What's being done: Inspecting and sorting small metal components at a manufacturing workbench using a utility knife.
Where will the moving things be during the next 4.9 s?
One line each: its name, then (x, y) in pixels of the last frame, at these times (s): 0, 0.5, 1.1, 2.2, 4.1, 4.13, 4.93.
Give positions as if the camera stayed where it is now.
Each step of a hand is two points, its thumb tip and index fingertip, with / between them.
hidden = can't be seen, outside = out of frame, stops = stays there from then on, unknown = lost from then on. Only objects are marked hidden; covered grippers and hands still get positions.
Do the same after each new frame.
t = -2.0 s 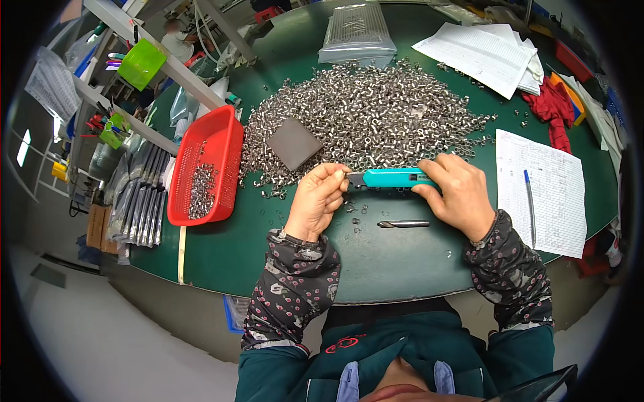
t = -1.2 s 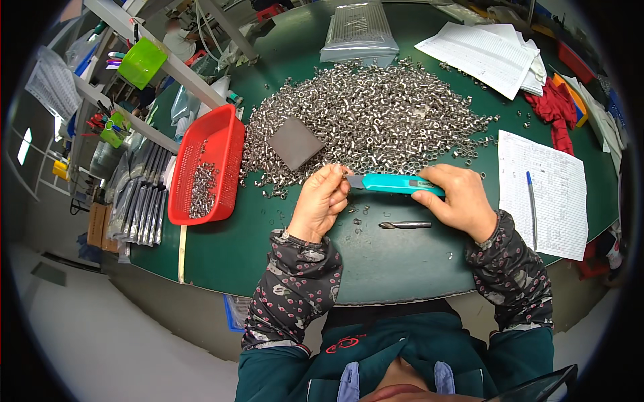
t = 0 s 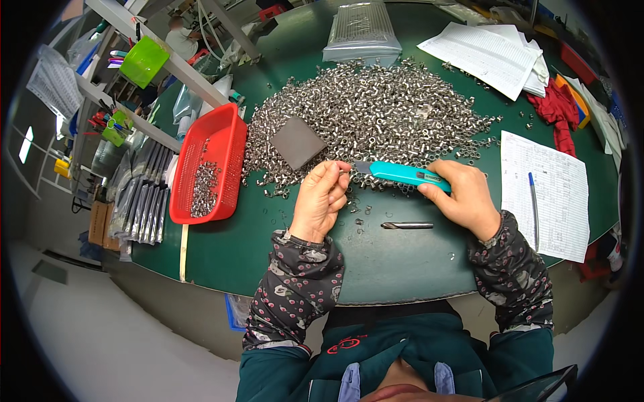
teal utility knife: (404, 174) (400, 178) (400, 182) (442, 115) (396, 185) stops
left hand: (331, 165)/(346, 167) (335, 167)/(347, 158) (343, 170)/(349, 165) (364, 173)/(372, 174) (333, 166)/(340, 165) stops
right hand: (423, 189)/(432, 178) (421, 192)/(430, 180) (418, 196)/(428, 187) (455, 141)/(454, 143) (416, 198)/(424, 190) (416, 198)/(424, 190) (416, 198)/(424, 184)

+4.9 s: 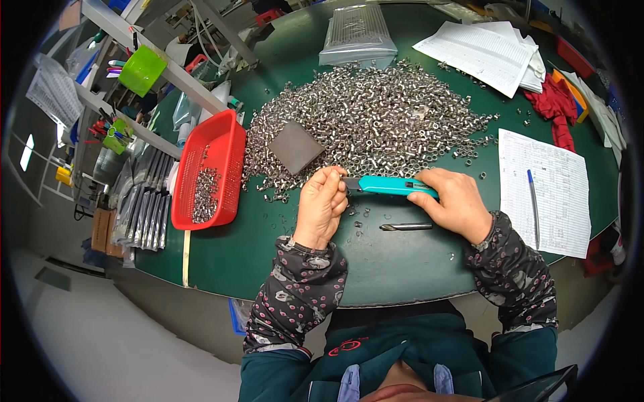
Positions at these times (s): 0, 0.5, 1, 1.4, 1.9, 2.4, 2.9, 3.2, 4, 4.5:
small metal ring: (341, 177) (342, 177) (343, 178) (342, 179) (341, 183) (344, 191) (350, 200) (355, 199) (342, 175) (340, 178)
left hand: (332, 172)/(341, 172) (334, 171)/(343, 173) (335, 170)/(344, 176) (334, 169)/(343, 178) (334, 169)/(343, 183) (341, 176)/(342, 194) (350, 185)/(346, 201) (354, 188)/(352, 204) (334, 173)/(339, 169) (333, 174)/(338, 173)
right hand: (413, 199)/(421, 184) (416, 196)/(423, 179) (417, 196)/(425, 181) (417, 197)/(425, 182) (417, 199)/(424, 180) (420, 199)/(428, 182) (428, 195)/(431, 175) (432, 190)/(432, 169) (417, 197)/(425, 184) (413, 200)/(420, 188)

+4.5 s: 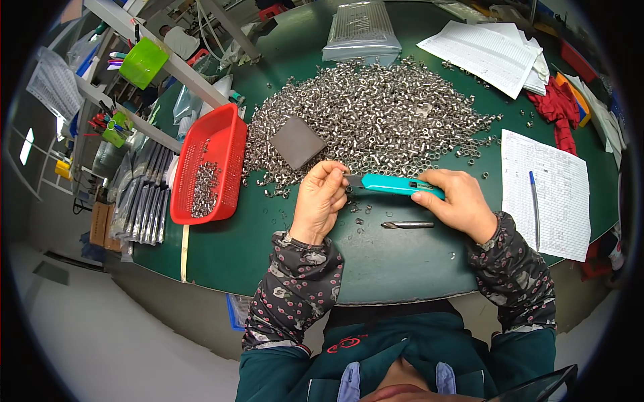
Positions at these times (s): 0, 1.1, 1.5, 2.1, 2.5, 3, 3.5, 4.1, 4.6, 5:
teal utility knife: (395, 185) (402, 173) (396, 184) (404, 162) (398, 154) (411, 160) (403, 176) (401, 185) (397, 183) (413, 160)
small metal ring: (343, 174) (345, 168) (343, 171) (343, 171) (380, 192) (347, 171) (345, 172) (352, 174) (345, 172) (343, 171)
left hand: (336, 169)/(341, 169) (333, 165)/(343, 167) (332, 166)/(343, 165) (331, 165)/(345, 173) (370, 181)/(379, 193) (336, 167)/(350, 166) (335, 168)/(348, 167) (342, 169)/(351, 170) (337, 168)/(345, 169) (332, 167)/(343, 169)
right hand: (416, 198)/(423, 187) (422, 188)/(430, 174) (415, 197)/(424, 186) (417, 185)/(427, 178) (402, 186)/(417, 177) (422, 179)/(439, 179) (419, 192)/(434, 183) (417, 197)/(432, 191) (414, 195)/(431, 189) (424, 179)/(438, 179)

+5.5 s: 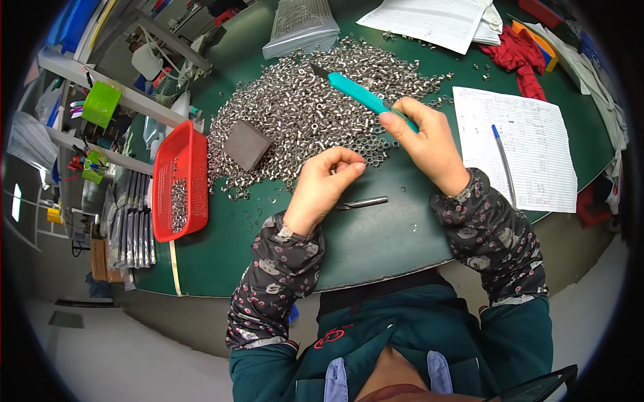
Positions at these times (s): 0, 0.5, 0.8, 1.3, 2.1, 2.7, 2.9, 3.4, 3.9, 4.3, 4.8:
teal utility knife: (366, 97) (362, 100) (359, 111) (349, 158) (348, 165) stops
small metal ring: hidden hidden (321, 158) (291, 158) (297, 163) (296, 164) (297, 165) (297, 166) (296, 170) (299, 175) (305, 182)
left hand: (361, 168)/(361, 164) (374, 166)/(370, 161) (315, 156)/(318, 157) (279, 159)/(289, 156) (286, 159)/(295, 158) (286, 159)/(295, 161) (286, 158)/(295, 163) (287, 157)/(294, 166) (288, 158)/(296, 170) (295, 162)/(295, 177) (304, 170)/(301, 182)
right hand: (380, 118)/(394, 123) (375, 120)/(391, 126) (372, 131)/(391, 134) (366, 169)/(382, 157) (363, 174)/(382, 167) (363, 174)/(383, 162) (364, 174)/(383, 161) (365, 175)/(382, 160) (366, 176)/(382, 159) (371, 174)/(387, 158) (378, 168)/(388, 149)

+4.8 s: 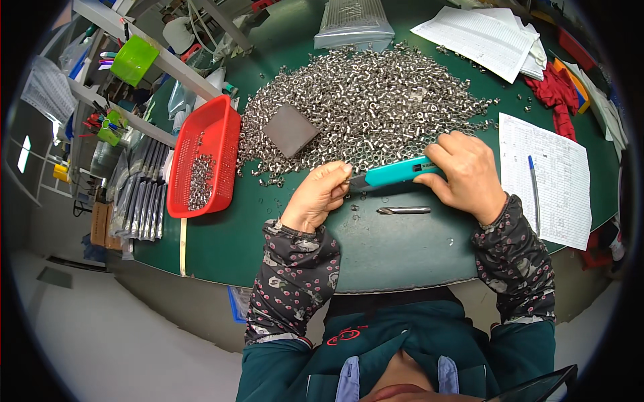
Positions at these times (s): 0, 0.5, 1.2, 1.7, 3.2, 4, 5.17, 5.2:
small metal ring: (347, 180) (353, 181) (339, 155) (341, 161) (329, 159) (342, 156) stops
left hand: (347, 168)/(343, 179) (353, 171)/(349, 184) (331, 154)/(334, 150) (335, 157)/(338, 154) (318, 149)/(335, 162) (331, 154)/(341, 152) (337, 156)/(349, 153) (338, 156)/(351, 154)
right hand: (425, 179)/(439, 162) (431, 172)/(439, 154) (412, 180)/(428, 172) (410, 182)/(424, 176) (423, 176)/(440, 162) (422, 177)/(439, 165) (417, 180)/(433, 171) (417, 180)/(433, 171)

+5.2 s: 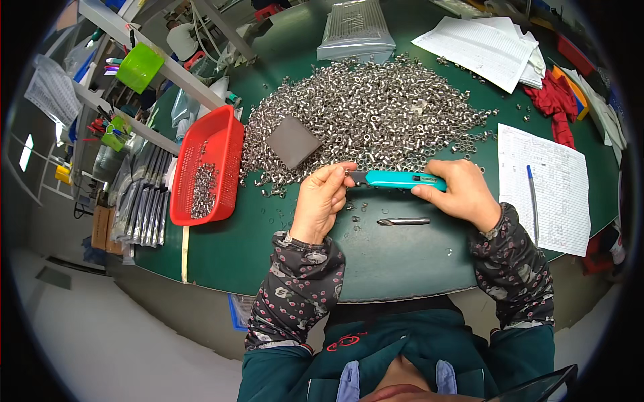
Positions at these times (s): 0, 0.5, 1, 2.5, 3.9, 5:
teal utility knife: (399, 180) (433, 114) (521, 81) (398, 176) (392, 180) (394, 181)
left hand: (339, 168)/(351, 166) (331, 167)/(345, 169) (464, 163)/(464, 163) (330, 166)/(340, 162) (335, 166)/(342, 170) (335, 164)/(343, 174)
right hand: (415, 192)/(432, 183) (448, 140)/(453, 148) (523, 100)/(507, 117) (415, 189)/(429, 176) stops

